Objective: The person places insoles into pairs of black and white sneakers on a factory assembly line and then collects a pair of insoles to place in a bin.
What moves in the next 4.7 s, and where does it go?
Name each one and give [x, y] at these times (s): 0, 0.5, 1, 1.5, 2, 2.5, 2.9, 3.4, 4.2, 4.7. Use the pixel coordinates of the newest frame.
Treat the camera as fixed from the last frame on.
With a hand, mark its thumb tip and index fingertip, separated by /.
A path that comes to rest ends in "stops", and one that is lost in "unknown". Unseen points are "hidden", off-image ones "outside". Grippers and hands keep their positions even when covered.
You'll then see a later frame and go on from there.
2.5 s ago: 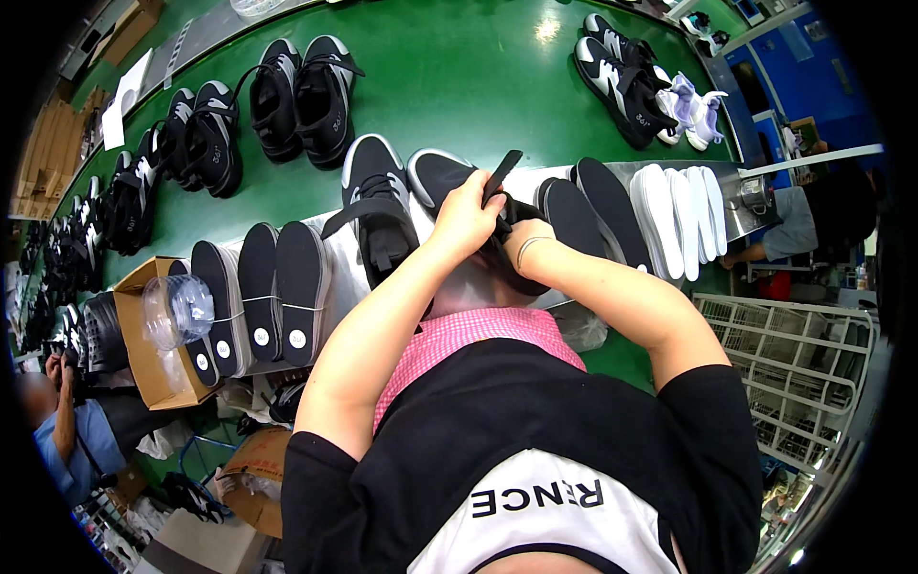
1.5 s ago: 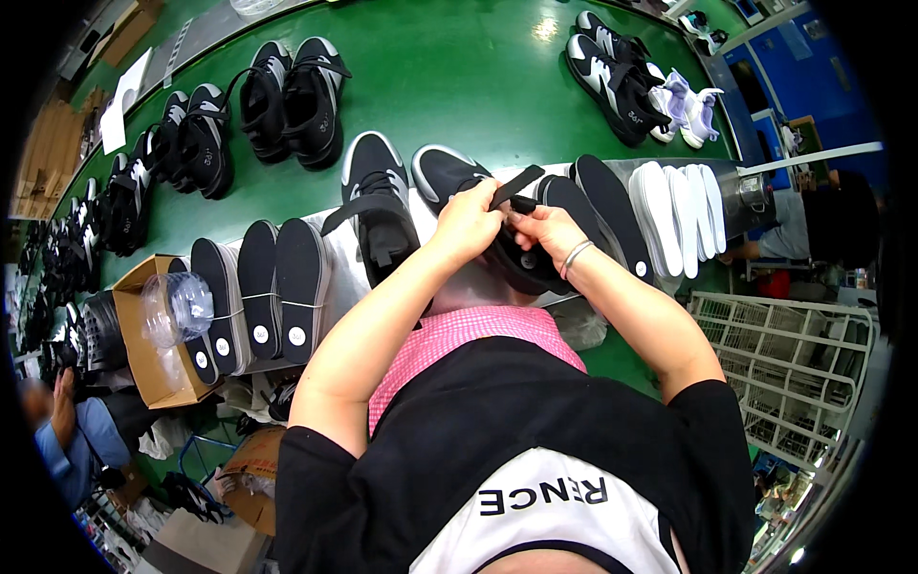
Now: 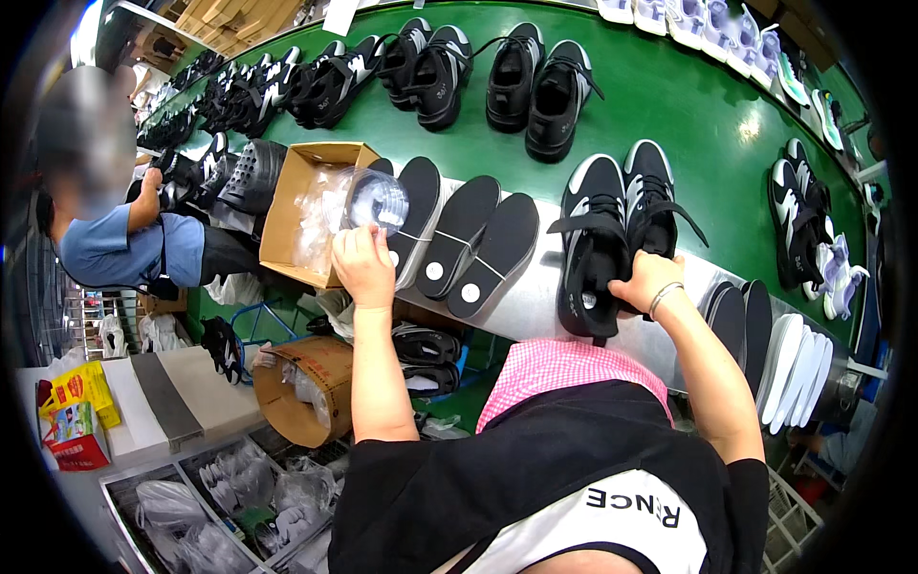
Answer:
black and grey sneaker: [592, 244] [679, 153] [660, 122] stops
black and grey sneaker: [650, 215] [732, 142] [706, 132] stops
black and grey sneaker with strap: [790, 222] [790, 222] [778, 221] [757, 183] [634, 267] [627, 258] [629, 265] [613, 262] stops
black and grey sneaker with strap: [812, 194] [812, 194] [804, 185] [792, 185] [705, 239] [697, 281] stops
black insole: hidden hidden hidden hidden hidden [723, 330] [742, 332] [635, 349] [619, 285] [626, 290]
left hand: [386, 232]/[373, 226] [444, 217]/[422, 193] [596, 313]/[592, 266] [681, 288]/[667, 239] [636, 325]/[597, 281] [626, 299]/[629, 251] [652, 259]/[650, 245] [633, 231]/[624, 235] stops
right hand: [617, 286]/[642, 278] [710, 178]/[714, 184] [804, 254]/[814, 225] [788, 223]/[797, 221] [672, 321]/[683, 322] [709, 343]/[723, 334] [723, 357]/[739, 355] [629, 303]/[631, 303] [625, 315]/[623, 310] [626, 329]/[628, 322]

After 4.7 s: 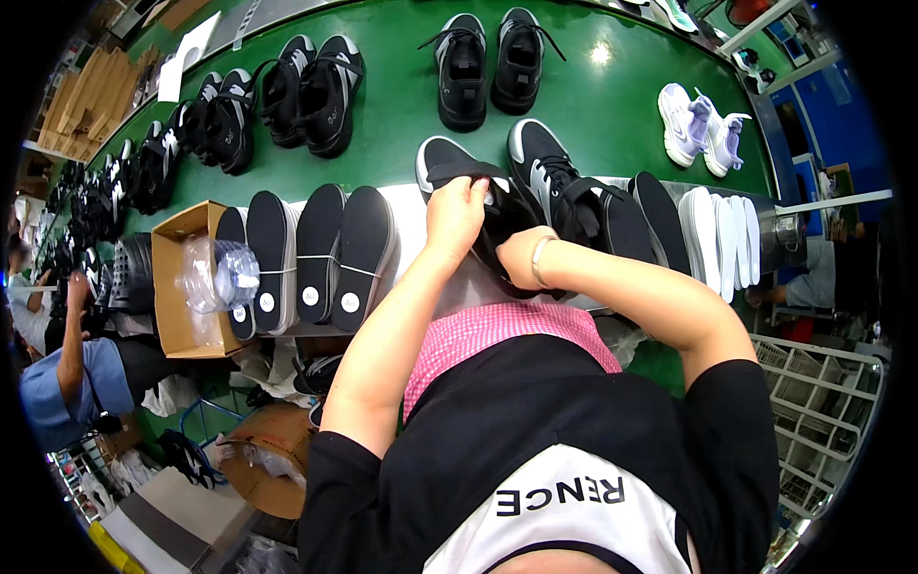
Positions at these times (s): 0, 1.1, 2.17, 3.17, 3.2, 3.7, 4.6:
black and grey sneaker with strap: [480, 212] [447, 204] [459, 203] stops
black and grey sneaker with strap: [556, 187] [549, 190] [565, 205] [547, 201] [546, 201] [542, 200] [546, 213]
black insole: [660, 218] [660, 218] [655, 222] [606, 286] [601, 280] [577, 229] [565, 233]
left hand: [485, 175]/[478, 188] [494, 213]/[482, 201] [570, 236]/[574, 168] [571, 184]/[560, 179] [570, 184]/[559, 178] [560, 187]/[551, 176] [549, 186]/[543, 182]
right hand: [522, 274]/[522, 266] [523, 238]/[519, 245] [653, 259]/[667, 245] [583, 254]/[588, 257] [582, 254]/[587, 252] [583, 259]/[583, 257] [577, 286]/[572, 279]

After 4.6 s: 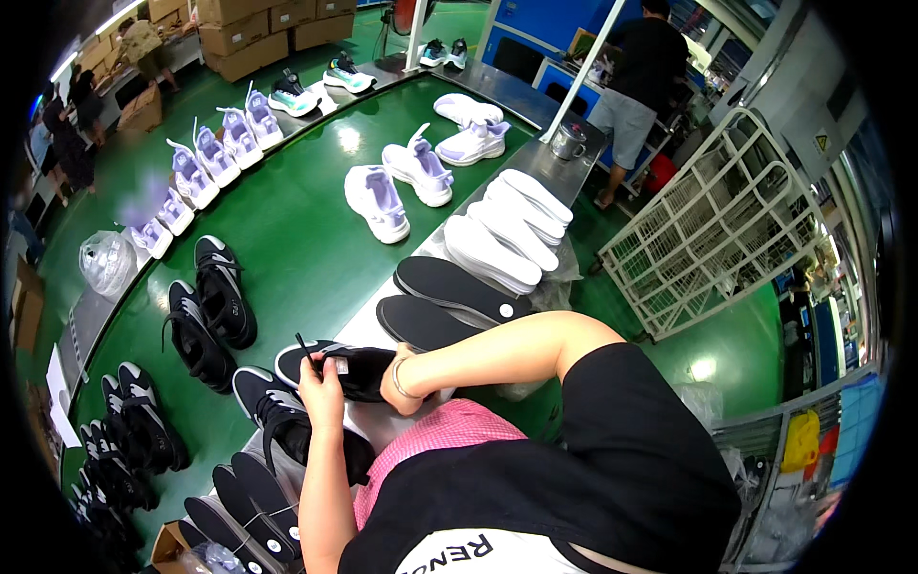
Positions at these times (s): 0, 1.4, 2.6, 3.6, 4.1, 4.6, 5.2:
black and grey sneaker with strap: [287, 420] [287, 420] [241, 270] [232, 282] stops
black and grey sneaker with strap: [349, 372] [350, 382] [281, 256] [277, 263] stops
stack of black insoles: [427, 324] [427, 324] [427, 324] [385, 322] [379, 387] [435, 538] [446, 559]
stack of black insoles: [459, 290] [459, 290] [459, 290] [418, 288] [422, 334] [430, 469] [401, 485]
left hand: [327, 359]/[323, 358] [187, 553]/[181, 554] [272, 266]/[237, 241] [385, 353]/[360, 353] [383, 401]/[360, 395] [432, 533]/[413, 515] [454, 554]/[418, 540]
right hand: [416, 397]/[413, 392] [441, 353]/[432, 323] [452, 366]/[433, 328] [445, 311]/[441, 281] [429, 338]/[423, 318] [439, 467]/[411, 460] [432, 475]/[423, 482]

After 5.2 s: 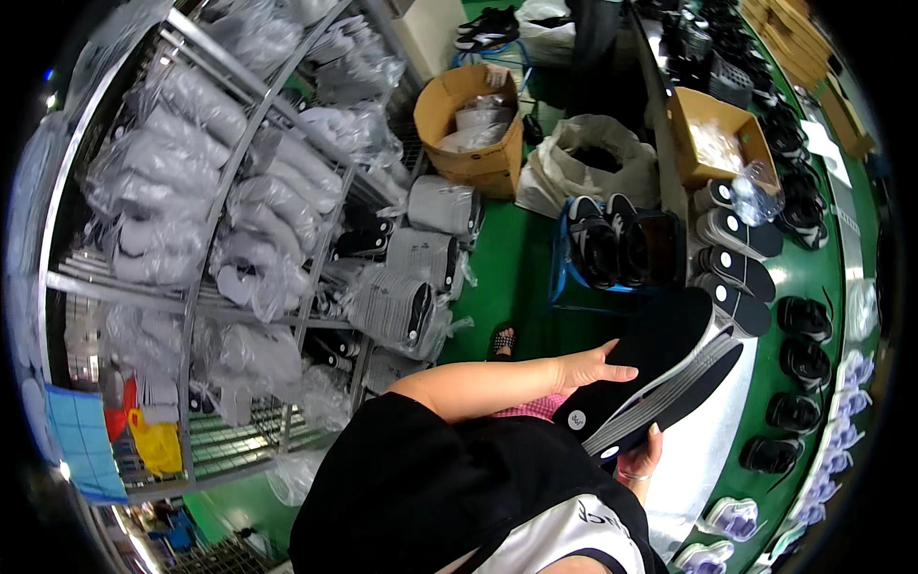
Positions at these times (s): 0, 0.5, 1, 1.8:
stack of black insoles: [641, 362] [502, 250] [451, 183] [426, 134]
stack of black insoles: [677, 402] [584, 249] [476, 187] [455, 120]
left hand: [638, 374]/[638, 345] [510, 252]/[512, 251] [447, 190]/[469, 202] [421, 133]/[428, 144]
right hand: [656, 425]/[647, 404] [575, 278]/[576, 266] [468, 204]/[474, 199] [455, 124]/[456, 130]

